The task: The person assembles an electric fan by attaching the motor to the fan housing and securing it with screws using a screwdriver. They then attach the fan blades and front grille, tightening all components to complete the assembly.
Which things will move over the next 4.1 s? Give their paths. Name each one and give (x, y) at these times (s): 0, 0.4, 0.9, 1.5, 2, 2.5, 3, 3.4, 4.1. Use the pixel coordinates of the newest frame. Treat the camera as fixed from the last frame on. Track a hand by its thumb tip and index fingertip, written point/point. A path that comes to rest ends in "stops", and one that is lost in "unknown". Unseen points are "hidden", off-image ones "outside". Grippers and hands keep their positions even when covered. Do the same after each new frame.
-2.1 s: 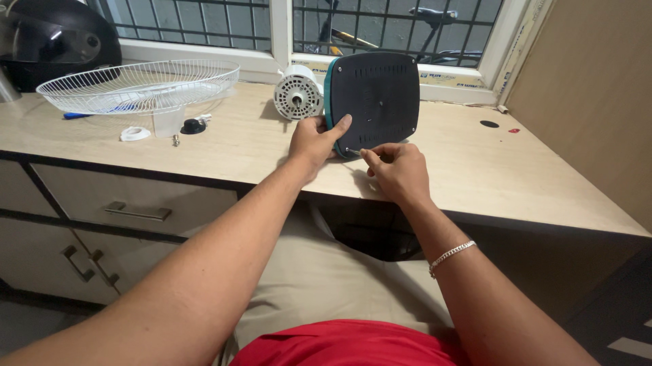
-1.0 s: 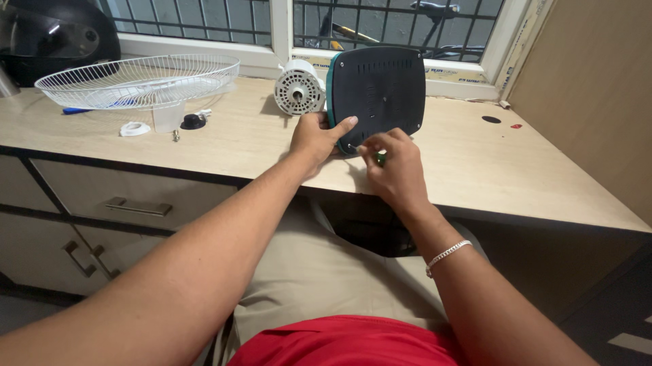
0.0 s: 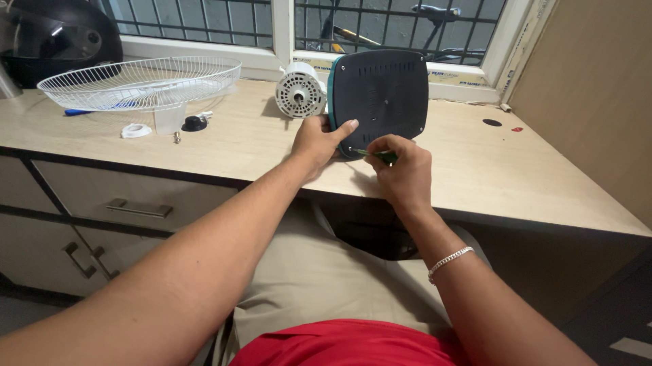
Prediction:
left hand: (354, 122)/(351, 126) (352, 122)/(350, 125) (353, 122)/(351, 124) (354, 123)/(350, 127) (353, 122)/(350, 126) (353, 121)/(350, 125) (351, 121)/(348, 126) (352, 122)/(349, 127) (335, 147)/(318, 106)
right hand: (366, 157)/(371, 148) (370, 150)/(371, 135) (369, 144)/(374, 134) (370, 146)/(381, 132) (373, 140)/(385, 121) (377, 145)/(381, 120) (379, 147)/(391, 127) (373, 145)/(379, 126) (371, 147)/(379, 130)

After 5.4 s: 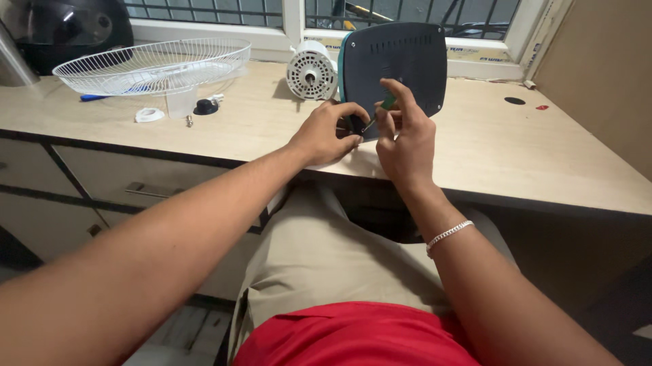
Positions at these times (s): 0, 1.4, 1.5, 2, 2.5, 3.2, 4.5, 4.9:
left hand: (359, 141)/(365, 120) (348, 123)/(364, 103) (348, 122)/(364, 102) (348, 122)/(364, 102) (349, 123)/(364, 103) (348, 123)/(362, 104) (346, 124)/(358, 102) (344, 124)/(356, 101)
right hand: (378, 111)/(384, 83) (399, 95)/(398, 104) (395, 97)/(396, 105) (392, 97)/(393, 106) (388, 100)/(391, 109) (383, 101)/(390, 107) (374, 112)/(378, 116) (376, 105)/(379, 114)

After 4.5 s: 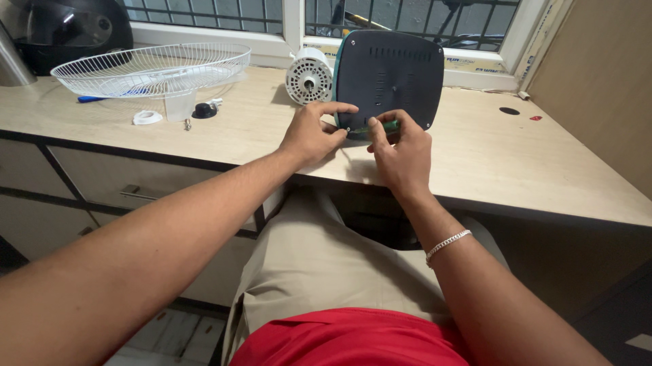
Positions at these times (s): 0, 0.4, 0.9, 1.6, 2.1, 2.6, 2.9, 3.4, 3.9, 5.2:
right hand: (371, 121)/(375, 125) (373, 114)/(376, 123) (369, 116)/(374, 123) (371, 123)/(373, 123) (369, 115)/(379, 127) (369, 131)/(375, 132) (363, 128)/(375, 133) stops

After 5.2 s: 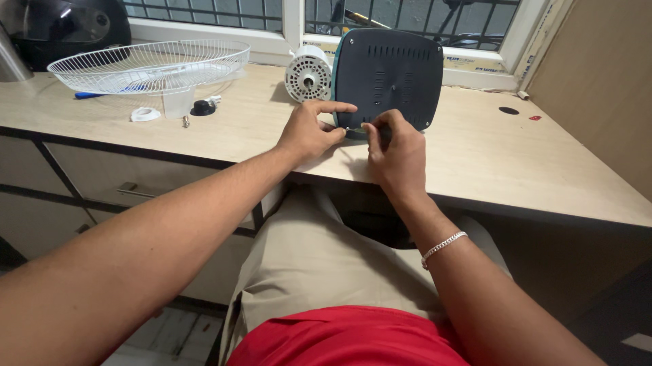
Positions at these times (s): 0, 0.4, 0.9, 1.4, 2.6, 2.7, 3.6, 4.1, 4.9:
right hand: (364, 124)/(375, 126) (364, 133)/(375, 122) (372, 119)/(378, 129) (365, 135)/(378, 121) (362, 128)/(380, 120) (366, 120)/(385, 122) (369, 129)/(381, 118) (368, 127)/(376, 119) (370, 128)/(378, 112)

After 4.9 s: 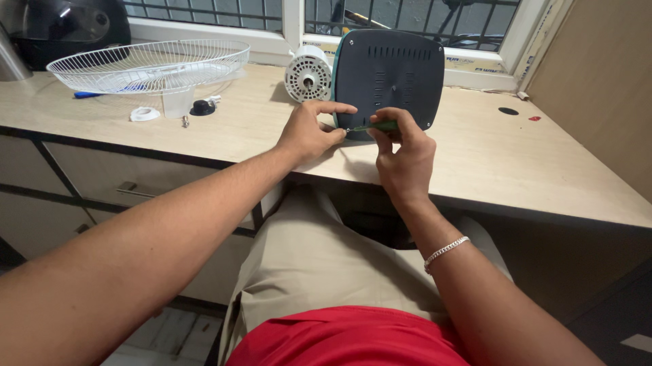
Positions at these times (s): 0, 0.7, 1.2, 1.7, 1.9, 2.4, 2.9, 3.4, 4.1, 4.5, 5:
small green screwdriver: (375, 126) (375, 131) (373, 135) (372, 135) (372, 135) (372, 137) (371, 137) (378, 123) (367, 121) (362, 122) (358, 119)
right hand: (369, 128)/(378, 113) (372, 133)/(373, 121) (369, 127)/(374, 128) (364, 139)/(372, 125) (365, 138)/(373, 127) (367, 129)/(373, 131) (365, 141)/(367, 135) (386, 116)/(382, 122) (352, 131)/(362, 139) (353, 130)/(361, 133) (350, 134)/(359, 136)

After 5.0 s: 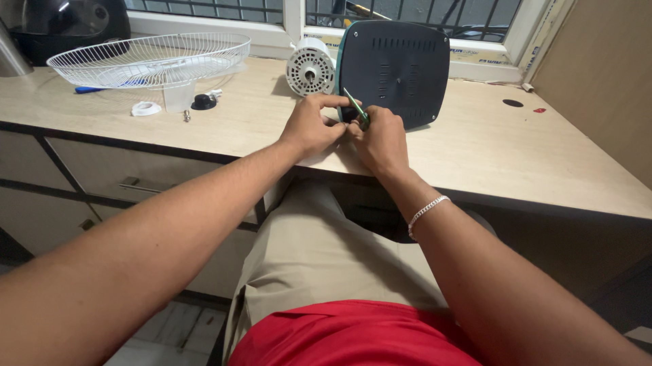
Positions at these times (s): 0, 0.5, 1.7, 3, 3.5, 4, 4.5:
small green screwdriver: (360, 110) (360, 108) (360, 110) (375, 107) (369, 107) (366, 108) (360, 115)
left hand: (344, 125)/(352, 106) (347, 124)/(354, 103) (344, 125)/(352, 103) (349, 123)/(355, 102) (350, 120)/(350, 112) (335, 95)/(329, 98) (317, 107)/(314, 109)
right hand: (351, 125)/(360, 127) (352, 124)/(360, 126) (352, 126)/(361, 128) (363, 115)/(367, 121) (356, 113)/(356, 124) (356, 116)/(351, 122) (353, 121)/(351, 122)

